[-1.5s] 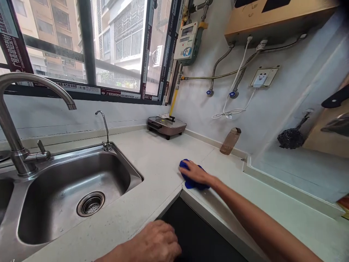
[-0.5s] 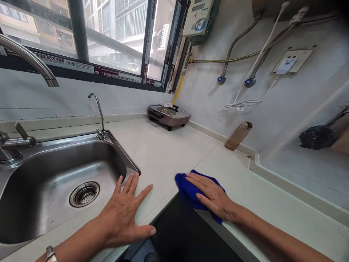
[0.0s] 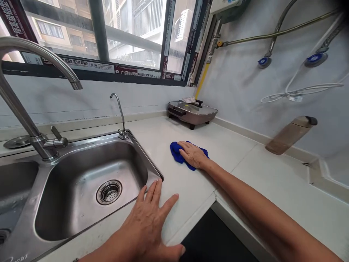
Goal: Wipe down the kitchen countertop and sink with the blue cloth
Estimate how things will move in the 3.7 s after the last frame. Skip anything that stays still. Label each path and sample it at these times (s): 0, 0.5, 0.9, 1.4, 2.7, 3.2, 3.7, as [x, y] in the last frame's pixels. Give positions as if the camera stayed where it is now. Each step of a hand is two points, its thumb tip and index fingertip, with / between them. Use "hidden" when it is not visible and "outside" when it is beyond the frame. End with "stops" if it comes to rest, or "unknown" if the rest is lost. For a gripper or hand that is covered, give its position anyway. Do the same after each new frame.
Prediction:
blue cloth: [188, 155] [167, 155] [191, 188] [173, 174] [182, 140] [216, 157] [274, 209]
left hand: [179, 254]/[177, 196] [183, 255]/[177, 196] [176, 253]/[175, 197] [182, 254]/[171, 206] [170, 225]/[173, 202] [177, 250]/[173, 197] [177, 235]/[174, 195]
right hand: [179, 149]/[177, 144] [158, 155]/[153, 147] [187, 195]/[173, 179] [164, 174]/[154, 164] [174, 134]/[175, 131] [208, 149]/[208, 144] [257, 196]/[247, 179]

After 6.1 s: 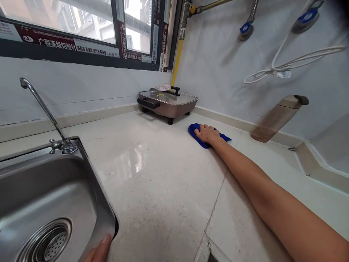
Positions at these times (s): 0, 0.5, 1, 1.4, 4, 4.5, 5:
blue cloth: [205, 135] [169, 139] [184, 198] outside hidden outside [188, 197]
right hand: [195, 129]/[200, 128] [158, 137]/[157, 130] [171, 206]/[158, 178] outside/[300, 251] unknown

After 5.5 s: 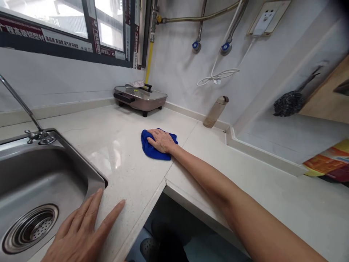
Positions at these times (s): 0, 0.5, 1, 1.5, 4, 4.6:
blue cloth: [158, 144] [196, 140] [216, 162] [292, 249] outside [244, 178]
right hand: [147, 138]/[147, 131] [188, 133]/[189, 129] [206, 154]/[204, 145] [268, 235]/[250, 202] [343, 210]/[348, 206] [231, 160]/[235, 153]

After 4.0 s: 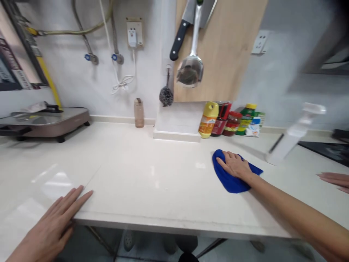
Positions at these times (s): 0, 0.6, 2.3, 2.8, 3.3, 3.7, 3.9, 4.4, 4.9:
blue cloth: [233, 172] [163, 166] [169, 126] [170, 131] [195, 135] [196, 136] [200, 137] stops
left hand: [69, 221]/[89, 195] [62, 226]/[87, 196] unknown
right hand: [216, 158]/[220, 153] [150, 157]/[154, 149] [154, 130]/[158, 118] [170, 135]/[159, 132] [196, 141]/[186, 134] [195, 143]/[188, 138] [194, 143]/[189, 141] stops

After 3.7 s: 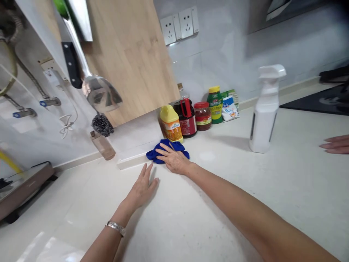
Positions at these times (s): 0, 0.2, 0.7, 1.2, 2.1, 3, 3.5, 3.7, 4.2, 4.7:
blue cloth: [166, 152] [170, 151] [172, 154] [170, 152] [152, 164] [132, 167] [165, 156] [173, 152] [149, 153] [135, 160]
left hand: [160, 181]/[157, 167] [170, 167]/[173, 164] unknown
right hand: [167, 162]/[157, 159] [166, 162]/[160, 161] [168, 163]/[161, 163] [167, 161]/[160, 161] [149, 165]/[145, 166] [131, 170]/[128, 171] [169, 159]/[164, 158] [175, 155]/[171, 150] [150, 155]/[147, 151] [132, 158]/[132, 156]

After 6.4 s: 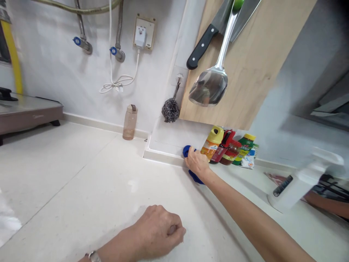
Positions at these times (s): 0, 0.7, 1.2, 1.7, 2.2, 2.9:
blue cloth: [192, 162] [161, 156] [167, 163] [191, 172] [175, 170] [154, 166]
right hand: [189, 156]/[191, 153] [155, 150]/[159, 147] [162, 147]/[165, 148] [190, 152]/[190, 157] [180, 147]/[177, 155] [165, 144]/[160, 152]

